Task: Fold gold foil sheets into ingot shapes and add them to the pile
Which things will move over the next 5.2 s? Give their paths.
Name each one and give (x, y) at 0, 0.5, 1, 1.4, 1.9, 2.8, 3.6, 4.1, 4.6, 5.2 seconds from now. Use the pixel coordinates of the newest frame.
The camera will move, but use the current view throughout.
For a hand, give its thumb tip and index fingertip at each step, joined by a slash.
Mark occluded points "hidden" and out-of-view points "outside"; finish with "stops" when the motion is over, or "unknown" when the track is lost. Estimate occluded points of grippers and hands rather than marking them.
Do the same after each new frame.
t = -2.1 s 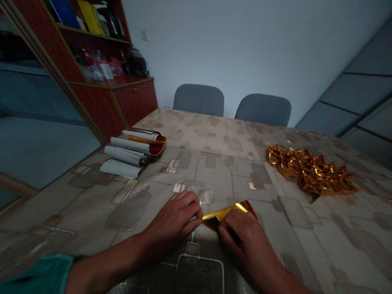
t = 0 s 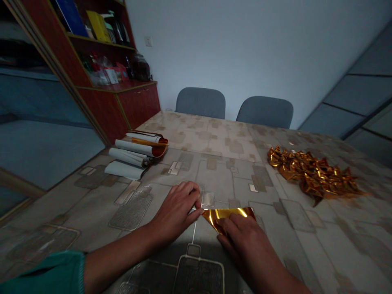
gold foil sheet: (225, 216) (226, 216) (226, 216) (226, 216) (227, 217) (217, 216) (223, 215) (223, 216) (221, 215) (228, 226)
left hand: (199, 208)/(199, 210) (200, 203)/(199, 204) (191, 229)/(212, 221) (188, 230)/(213, 223) (191, 235)/(217, 226) (200, 239)/(218, 228) (187, 227)/(218, 230) (185, 217)/(204, 212) (204, 234)/(220, 234) (204, 232)/(214, 228)

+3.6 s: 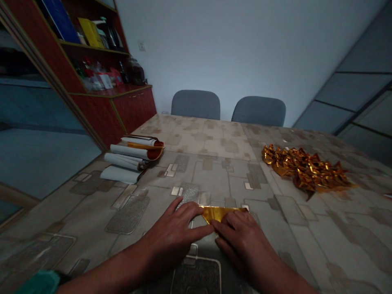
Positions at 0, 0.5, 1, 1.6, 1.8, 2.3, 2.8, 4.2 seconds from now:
gold foil sheet: (219, 214) (220, 215) (217, 214) (225, 224) (225, 224) (220, 221) (214, 217) (210, 226)
left hand: (184, 227)/(215, 229) (182, 217)/(201, 212) (201, 233)/(216, 233) (201, 231)/(211, 227) (207, 225)/(214, 222) (204, 219)/(212, 213) (212, 262)/(211, 225) (207, 236)/(220, 220)
right hand: (221, 236)/(212, 230) (222, 241)/(211, 229) (222, 237)/(211, 228) (237, 213)/(230, 206) (235, 224)/(225, 216) (236, 239)/(229, 239) (217, 238)/(217, 247) (212, 238)/(212, 248)

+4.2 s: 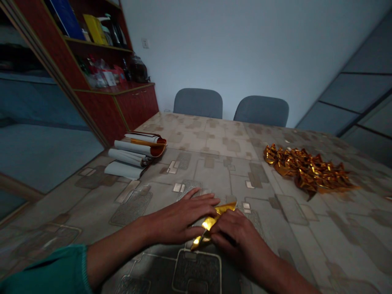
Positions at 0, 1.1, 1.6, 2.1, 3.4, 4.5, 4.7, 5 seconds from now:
gold foil sheet: (211, 222) (211, 224) (208, 225) (206, 228) (212, 223) (217, 226) stops
left hand: (208, 232)/(221, 217) (192, 226)/(188, 235) (189, 227)/(189, 233) (195, 229)/(198, 231) (176, 239)/(198, 237) (195, 239)/(207, 240) (209, 235)/(207, 237) (211, 232)/(211, 229)
right hand: (213, 234)/(213, 244) (214, 229)/(216, 242) (215, 229)/(217, 239) (215, 229)/(214, 234) (212, 240)/(206, 250) (234, 244)/(224, 263) (242, 209)/(235, 219) (232, 219)/(229, 216)

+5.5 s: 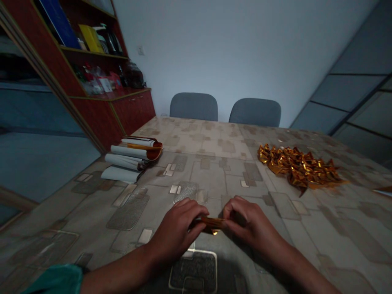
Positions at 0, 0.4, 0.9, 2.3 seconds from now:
left hand: (203, 222)/(208, 220) (205, 220)/(202, 231) (203, 232)/(205, 234) (206, 240)/(217, 237)
right hand: (224, 219)/(227, 226) (218, 231)/(219, 239) (218, 239)/(219, 242) (224, 226)/(223, 231)

